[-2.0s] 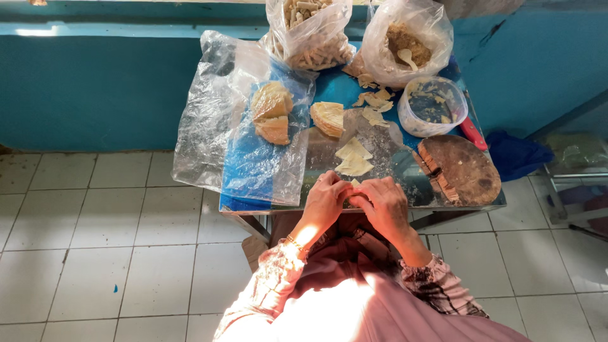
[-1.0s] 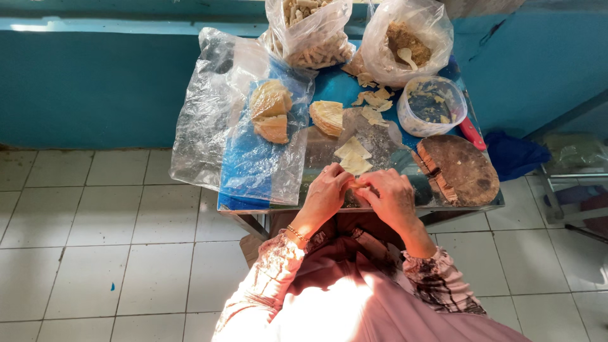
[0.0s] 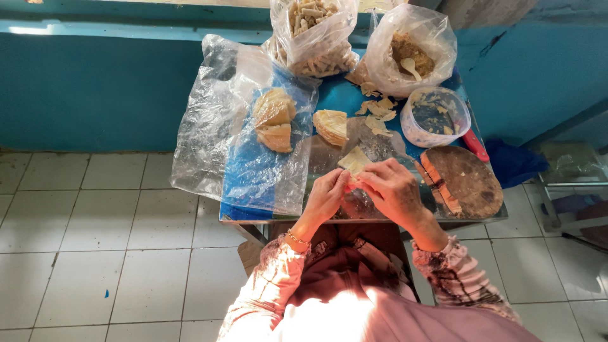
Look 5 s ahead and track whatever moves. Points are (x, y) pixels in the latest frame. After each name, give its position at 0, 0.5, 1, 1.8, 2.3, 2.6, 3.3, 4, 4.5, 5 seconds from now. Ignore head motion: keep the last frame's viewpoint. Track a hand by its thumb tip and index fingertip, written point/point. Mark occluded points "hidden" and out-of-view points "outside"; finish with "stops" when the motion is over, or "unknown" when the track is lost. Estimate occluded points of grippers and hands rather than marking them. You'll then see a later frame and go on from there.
small rolled pastry wrapper: (356, 178) outside hidden hidden hidden hidden hidden hidden hidden hidden
white plastic spoon: (410, 66) (410, 66) (411, 69) (427, 62) (391, 140) (369, 169) (426, 76) (403, 68) stops
left hand: (349, 174)/(350, 180) (358, 192)/(357, 187) (357, 197)/(355, 191) (354, 192)/(353, 188) (342, 186)/(342, 182) (347, 182)/(354, 168) (346, 185)/(349, 173) (346, 178)/(341, 175) stops
right hand: (361, 185)/(360, 177) outside (419, 73)/(429, 71) (442, 62)/(441, 65) (403, 138)/(401, 139) (377, 164)/(378, 161) (436, 81)/(435, 84) (371, 174)/(376, 169) (367, 174)/(372, 171) (361, 186)/(359, 173)

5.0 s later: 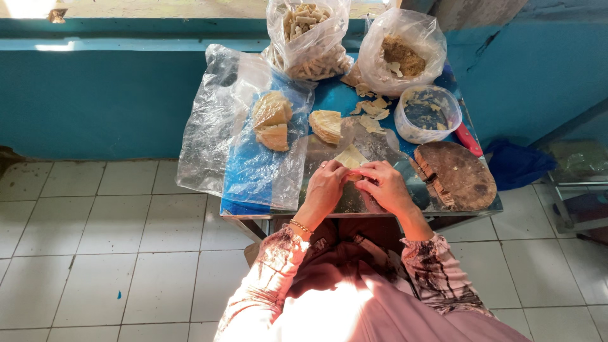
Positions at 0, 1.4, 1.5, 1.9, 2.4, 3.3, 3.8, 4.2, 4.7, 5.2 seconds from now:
triangular pastry wrapper: (353, 174) (353, 174) (352, 176) (353, 176) (352, 175) (350, 172) (341, 36) hidden hidden hidden
right hand: (358, 184)/(356, 171) (357, 180)/(358, 177) (357, 183)/(358, 180) (358, 187)/(360, 182) (359, 180)/(360, 174) (356, 179)/(357, 170) (349, 39)/(347, 34) (370, 95)/(373, 89) (404, 59)/(401, 53) (416, 137)/(416, 127)

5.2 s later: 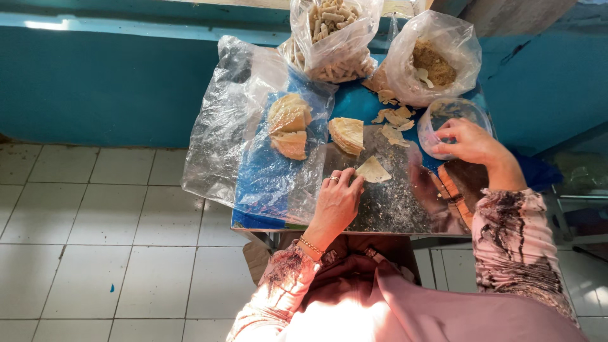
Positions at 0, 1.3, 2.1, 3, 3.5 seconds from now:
right hand: (435, 149)/(435, 137) (386, 172)/(370, 160) (396, 180)/(379, 172) (446, 59)/(444, 60) (459, 91)/(452, 95)

